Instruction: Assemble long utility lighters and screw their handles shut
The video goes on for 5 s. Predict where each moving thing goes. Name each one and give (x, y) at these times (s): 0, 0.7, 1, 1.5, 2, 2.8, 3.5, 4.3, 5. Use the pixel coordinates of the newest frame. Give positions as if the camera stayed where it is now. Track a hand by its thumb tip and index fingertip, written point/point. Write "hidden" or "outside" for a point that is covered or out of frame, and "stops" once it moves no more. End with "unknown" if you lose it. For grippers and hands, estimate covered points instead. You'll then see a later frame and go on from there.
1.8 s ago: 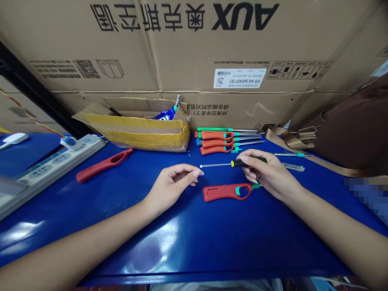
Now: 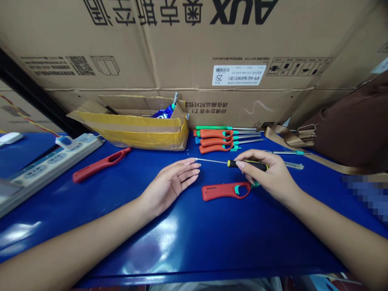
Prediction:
black and yellow screwdriver: (233, 163) (237, 166) (238, 168) (236, 166) (222, 162) (218, 163) (220, 171) (219, 164) (217, 165)
tiny silver screw: (196, 159) (201, 176) (202, 182) (207, 187) (203, 195) stops
left hand: (189, 164)/(195, 159) (204, 183)/(205, 177) (205, 186)/(208, 187) (209, 193)/(214, 193) (212, 203)/(215, 187) stops
right hand: (236, 163)/(236, 164) (238, 160)/(241, 162) (238, 161)/(241, 162) (236, 165)/(242, 148) (214, 167)/(212, 136) (212, 169)/(210, 141) (214, 178)/(208, 154) (219, 167)/(207, 135) (225, 160)/(208, 132)

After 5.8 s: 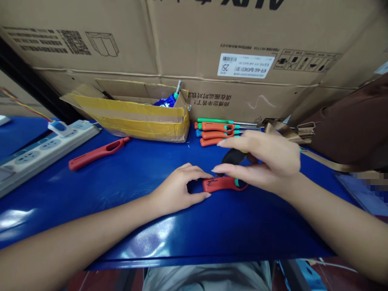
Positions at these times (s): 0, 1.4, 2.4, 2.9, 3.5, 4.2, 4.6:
black and yellow screwdriver: (230, 159) (218, 154) (216, 155) (223, 158) (222, 160) (224, 157) (229, 159)
right hand: (220, 168)/(215, 146) (221, 158)/(205, 131) (218, 159)/(203, 133) (219, 165)/(205, 147) (222, 163)/(203, 144) (223, 164)/(205, 145) (220, 167)/(207, 146)

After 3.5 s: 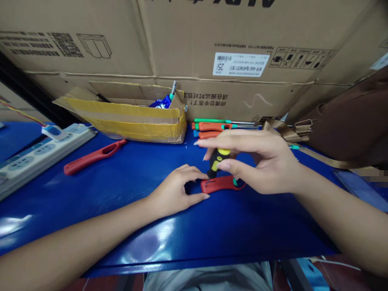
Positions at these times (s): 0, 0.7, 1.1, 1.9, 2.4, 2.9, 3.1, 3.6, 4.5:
black and yellow screwdriver: (217, 162) (219, 158) (224, 161) (214, 158) (218, 160) (220, 159) (217, 161) (219, 162) (253, 116)
orange utility lighter: (206, 143) (206, 143) (206, 143) (206, 143) (206, 143) (206, 143) hidden hidden (226, 140)
orange utility lighter: (209, 135) (209, 135) (209, 135) (209, 135) (209, 135) (209, 135) (209, 135) (209, 135) (227, 132)
orange utility lighter: (215, 126) (215, 126) (215, 126) (215, 126) (215, 126) (215, 126) (215, 126) (215, 126) (228, 124)
left hand: (210, 196)/(211, 182) (209, 196)/(211, 182) (209, 196)/(212, 182) (210, 197)/(211, 182) (210, 197)/(211, 181) (210, 197)/(214, 180) (210, 197)/(213, 181) (211, 197)/(212, 186) (205, 148)/(206, 142)
right hand: (217, 164)/(197, 146) (219, 165)/(200, 146) (215, 169)/(201, 147) (219, 162)/(201, 145) (220, 167)/(207, 158) (216, 165)/(210, 153) (222, 163)/(199, 148) (213, 170)/(204, 159) (247, 121)/(243, 107)

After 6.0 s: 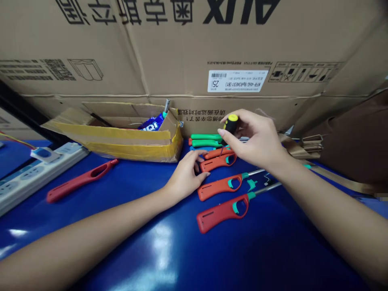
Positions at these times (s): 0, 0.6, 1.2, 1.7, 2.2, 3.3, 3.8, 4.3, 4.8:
black and yellow screwdriver: (228, 132) (232, 127) (231, 130) (230, 131) (230, 132) (183, 140) (201, 134) (196, 140) (199, 140)
orange utility lighter: (221, 162) (223, 177) stops
orange utility lighter: (219, 153) (224, 157) (224, 165) stops
blue utility lighter: (203, 150) (217, 149) (214, 150) (216, 153) (213, 154) stops
green utility lighter: (207, 143) (207, 143) (211, 142) (213, 145) (211, 146) hidden (214, 146) stops
tiny silver screw: hidden hidden hidden hidden hidden (176, 166) (184, 169) (183, 173) (186, 179)
left hand: (207, 173)/(208, 154) (209, 162)/(210, 152) (200, 149)/(203, 140) (204, 150)/(203, 148) (197, 162)/(203, 148) (198, 200)/(205, 195) (189, 178)/(187, 168) (189, 178)/(190, 179) (195, 180)/(197, 169)
right hand: (219, 133)/(222, 127) (224, 130)/(226, 124) (224, 132)/(224, 126) (223, 134)/(224, 128) (223, 135)/(223, 129) (176, 141)/(182, 139) (197, 112)/(207, 118) (188, 118)/(202, 123) (196, 125)/(192, 121)

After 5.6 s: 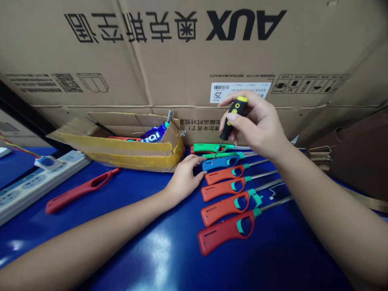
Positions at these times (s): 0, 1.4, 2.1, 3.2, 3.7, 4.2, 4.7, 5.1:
black and yellow screwdriver: (226, 131) (212, 140) (215, 141) (211, 141) (213, 142) (212, 145) (210, 143) (213, 142)
right hand: (222, 116)/(221, 108) (208, 143)/(202, 131) (205, 147)/(209, 135) (209, 135)/(199, 122) (209, 133)/(207, 124) (206, 138)/(199, 126) (208, 135)/(200, 123) (211, 137)/(202, 118)

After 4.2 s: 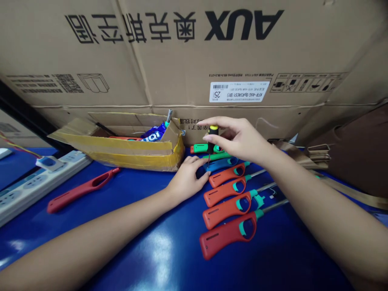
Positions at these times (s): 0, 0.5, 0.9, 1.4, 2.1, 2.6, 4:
right hand: (206, 136)/(199, 125) (207, 133)/(200, 122) (211, 135)/(202, 117) (207, 138)/(204, 128) (209, 137)/(198, 121) (207, 139)/(201, 125) (209, 134)/(202, 128)

